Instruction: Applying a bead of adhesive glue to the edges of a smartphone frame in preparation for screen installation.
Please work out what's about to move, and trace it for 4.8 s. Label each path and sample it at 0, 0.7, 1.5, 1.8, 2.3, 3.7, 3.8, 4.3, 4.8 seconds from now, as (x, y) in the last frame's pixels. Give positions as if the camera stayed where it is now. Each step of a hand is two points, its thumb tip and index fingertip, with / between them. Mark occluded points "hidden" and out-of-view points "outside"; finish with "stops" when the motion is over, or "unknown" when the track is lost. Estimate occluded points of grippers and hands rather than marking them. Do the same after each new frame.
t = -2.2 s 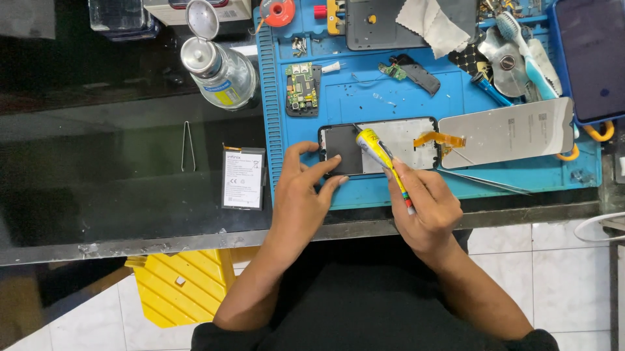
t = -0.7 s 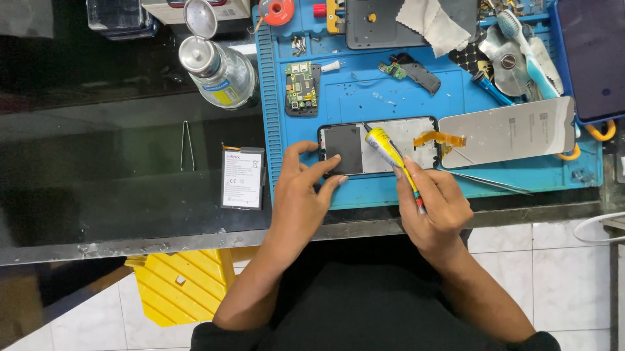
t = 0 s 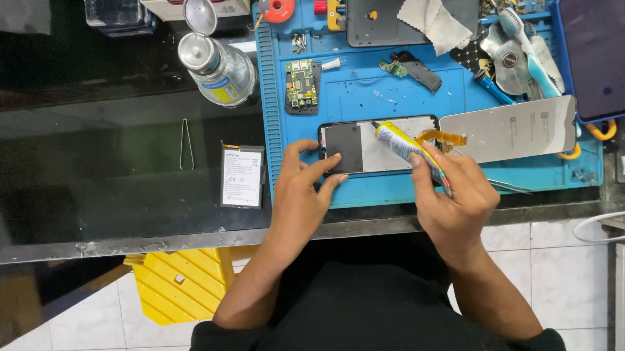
yellow glue tube: (406, 150) (367, 155) (360, 152) (366, 151) (362, 152) (380, 152) (381, 152) (389, 154) (398, 152)
right hand: (417, 155)/(426, 144) (378, 166)/(384, 156) (373, 164)/(377, 152) (376, 161)/(382, 152) (372, 163)/(378, 152) (390, 161)/(397, 152) (391, 162)/(398, 152) (397, 163)/(406, 153) (407, 163)/(417, 153)

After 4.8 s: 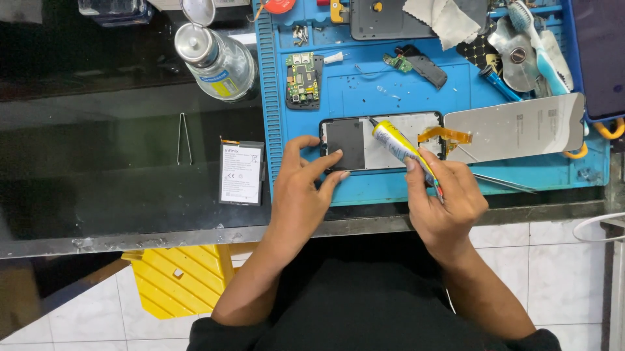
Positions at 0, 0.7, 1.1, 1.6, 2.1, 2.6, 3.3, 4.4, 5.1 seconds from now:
yellow glue tube: (401, 149) (417, 150) (423, 152) (396, 160) (432, 156) (415, 153) (414, 152) (424, 149) (416, 150)
right hand: (411, 160)/(421, 150) (427, 159)/(438, 149) (429, 160)/(441, 150) (402, 165)/(412, 157) (436, 168)/(450, 162) (419, 168)/(430, 157) (419, 165)/(430, 154) (428, 163)/(440, 153) (421, 164)/(434, 153)

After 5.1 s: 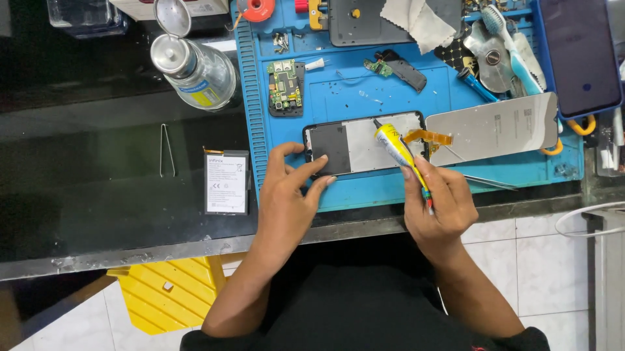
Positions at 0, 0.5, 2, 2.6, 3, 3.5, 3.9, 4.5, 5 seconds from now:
yellow glue tube: (400, 154) (408, 152) (413, 151) (418, 150) (421, 148) (423, 150) (426, 148) (426, 148) (432, 146)
right hand: (406, 167)/(418, 156) (414, 165)/(426, 155) (418, 164)/(432, 155) (417, 170)/(437, 159) (422, 166)/(444, 154) (421, 168)/(443, 156) (429, 163)/(444, 154) (428, 162)/(444, 153) (436, 160)/(451, 151)

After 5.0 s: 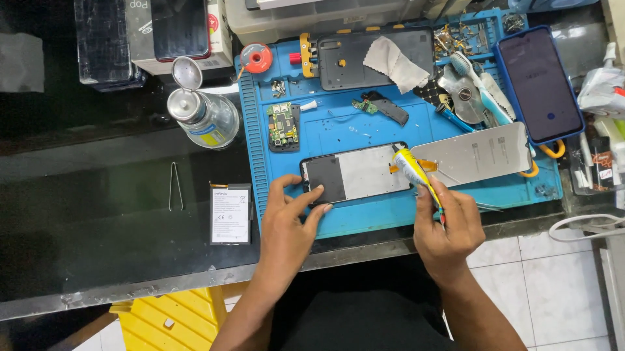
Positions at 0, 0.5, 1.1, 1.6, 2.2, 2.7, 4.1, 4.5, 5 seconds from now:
yellow glue tube: (415, 174) (419, 175) (419, 174) (415, 175) (425, 174) (422, 175) (429, 177) (427, 175) (431, 178)
right hand: (420, 186)/(433, 178) (424, 186)/(436, 179) (424, 185)/(438, 178) (420, 186)/(433, 179) (432, 185)/(445, 178) (427, 186)/(440, 179) (436, 187)/(449, 178) (433, 183)/(446, 176) (438, 185)/(449, 178)

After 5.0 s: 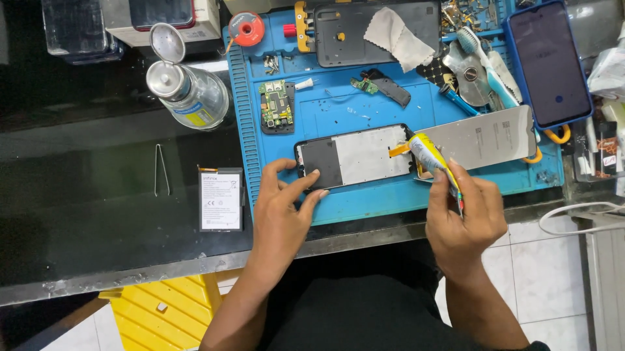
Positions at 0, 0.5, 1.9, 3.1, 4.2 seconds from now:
yellow glue tube: (434, 162) (500, 173) (443, 186) (442, 185) (425, 179)
left hand: (322, 193)/(315, 175) (323, 194)/(296, 138) (311, 193)/(299, 156) (322, 177)/(284, 139) (324, 181)/(280, 143)
right hand: (440, 170)/(453, 163) (505, 168)/(511, 167) (456, 187)/(457, 173) (448, 196)/(466, 188) (424, 194)/(430, 183)

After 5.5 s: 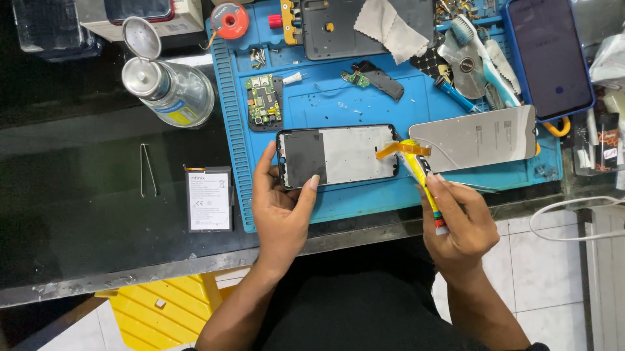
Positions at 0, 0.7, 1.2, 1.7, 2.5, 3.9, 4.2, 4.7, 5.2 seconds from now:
yellow glue tube: (422, 176) (448, 187) (449, 189) (430, 194) (428, 192) stops
black and silver smartphone frame: (338, 156) (329, 148) (326, 134) stops
left hand: (314, 180)/(269, 142) (299, 164)/(277, 114) (294, 140)/(248, 94) (303, 146)/(237, 99) stops
right hand: (419, 188)/(427, 178) (451, 184)/(456, 182) (448, 187)/(462, 176) (427, 193)/(433, 182) (425, 189)/(435, 177) (420, 190)/(430, 179) (419, 190)/(430, 179) (425, 186)/(440, 177) (423, 184)/(437, 175)

